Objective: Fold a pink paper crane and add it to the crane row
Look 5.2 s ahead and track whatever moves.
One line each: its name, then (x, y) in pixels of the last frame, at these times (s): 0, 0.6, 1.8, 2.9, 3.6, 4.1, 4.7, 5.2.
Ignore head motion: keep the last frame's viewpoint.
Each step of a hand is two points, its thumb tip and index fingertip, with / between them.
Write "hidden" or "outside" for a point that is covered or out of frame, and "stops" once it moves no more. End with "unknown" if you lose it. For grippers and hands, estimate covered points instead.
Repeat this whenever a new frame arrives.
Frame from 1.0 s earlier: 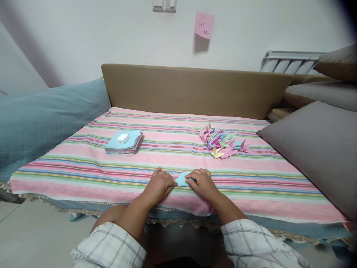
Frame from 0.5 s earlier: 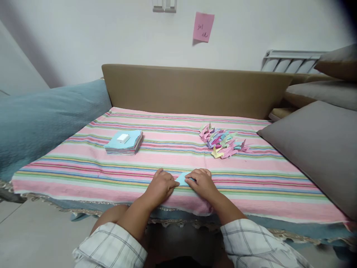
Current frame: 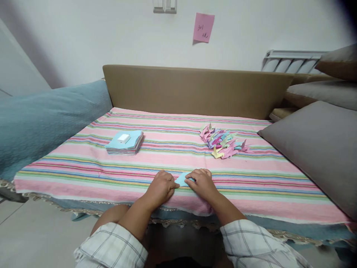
light blue folded origami paper: (182, 180) (181, 180) (188, 187) (182, 192) (181, 192) (185, 192) (186, 191) (190, 189)
left hand: (176, 186)/(181, 188) (179, 189)/(173, 181) (188, 182)/(183, 174) (185, 173)/(181, 176) (183, 173)/(180, 175) (186, 175)/(184, 174) (189, 179)/(183, 176) (190, 183)/(186, 178)
right hand: (185, 180)/(185, 179) (186, 180)/(187, 178) (187, 176)/(187, 176) (184, 178)/(186, 183) (184, 178)/(185, 183) (185, 176)/(187, 180) (188, 175)/(187, 179) (191, 171)/(193, 178)

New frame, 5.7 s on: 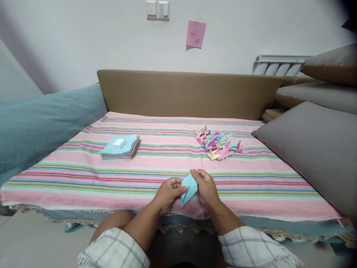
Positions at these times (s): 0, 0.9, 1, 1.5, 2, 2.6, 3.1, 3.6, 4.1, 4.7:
light blue folded origami paper: (189, 188) (193, 185) (193, 185) (193, 184) (183, 179) (186, 181) (185, 183) stops
left hand: (189, 188)/(187, 184) (190, 191)/(188, 189) (190, 192)/(188, 189) (191, 196)/(187, 187) (175, 174)/(172, 171) (189, 199)/(187, 177) (188, 206)/(186, 180) (186, 205)/(183, 182) (186, 204)/(183, 178) (187, 205)/(184, 181)
right hand: (192, 170)/(192, 176) (198, 167)/(198, 171) (197, 167)/(198, 171) (199, 167)/(199, 171) (192, 172)/(193, 174) (191, 178)/(190, 178) (190, 180)/(185, 177) (189, 182)/(183, 176) (189, 183)/(181, 175) (190, 183)/(184, 175)

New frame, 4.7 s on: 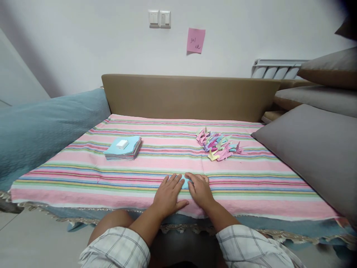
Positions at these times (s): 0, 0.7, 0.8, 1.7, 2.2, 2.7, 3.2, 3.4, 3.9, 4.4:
right hand: (190, 182)/(185, 175) (192, 182)/(192, 174) (193, 182)/(191, 175) (181, 195)/(180, 176) (178, 196)/(179, 179) (178, 197)/(178, 179) (188, 184)/(184, 177) (188, 184)/(185, 177) (192, 184)/(185, 179) (186, 186)/(186, 185)

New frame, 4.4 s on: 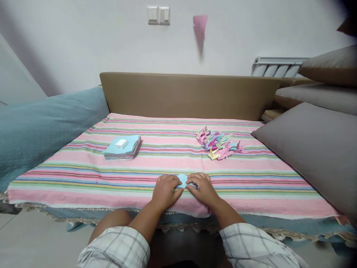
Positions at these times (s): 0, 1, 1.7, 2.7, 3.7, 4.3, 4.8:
left hand: (182, 189)/(183, 184) (182, 185)/(181, 185) (181, 183)/(179, 185) (177, 182)/(182, 183) (178, 183)/(185, 182) (174, 187)/(181, 185) (181, 186)/(181, 186)
right hand: (187, 186)/(186, 185) (186, 185)/(187, 185) (186, 183)/(187, 186) (188, 181)/(188, 182) (194, 186)/(185, 187) (195, 186)/(186, 186) (194, 182)/(188, 179)

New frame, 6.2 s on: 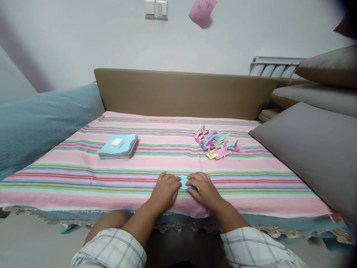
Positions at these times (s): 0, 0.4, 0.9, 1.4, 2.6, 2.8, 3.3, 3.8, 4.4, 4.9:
left hand: (177, 188)/(183, 187) (182, 189)/(182, 188) (181, 186)/(179, 189) (179, 186)/(180, 184) (182, 194)/(184, 187) (181, 191)/(184, 187) (180, 183)/(182, 183) (179, 186)/(182, 183) (178, 182)/(181, 171) (181, 182)/(184, 182)
right hand: (187, 190)/(186, 186) (187, 189)/(186, 188) (186, 185)/(187, 188) (186, 184)/(187, 185) (190, 185)/(183, 184) (189, 190)/(183, 185) (184, 189)/(183, 183) (185, 184)/(182, 184) (184, 175)/(184, 180) (185, 175)/(188, 179)

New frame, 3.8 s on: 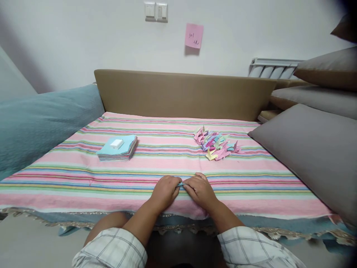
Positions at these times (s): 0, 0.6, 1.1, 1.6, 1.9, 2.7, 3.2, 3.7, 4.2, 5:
left hand: (178, 188)/(182, 184) (178, 183)/(181, 172) (181, 184)/(184, 183) (183, 188)/(186, 182) (181, 189)/(182, 186) (180, 183)/(179, 185) (180, 184)/(178, 185) (180, 184)/(178, 185) (179, 183)/(179, 180) (179, 185)/(184, 185)
right hand: (185, 185)/(182, 186) (184, 176)/(184, 181) (185, 176)/(187, 180) (187, 179)/(186, 179) (186, 189)/(185, 186) (187, 183)/(189, 186) (188, 183)/(189, 185) (194, 185)/(185, 184) (195, 188)/(183, 186) (198, 184)/(188, 179)

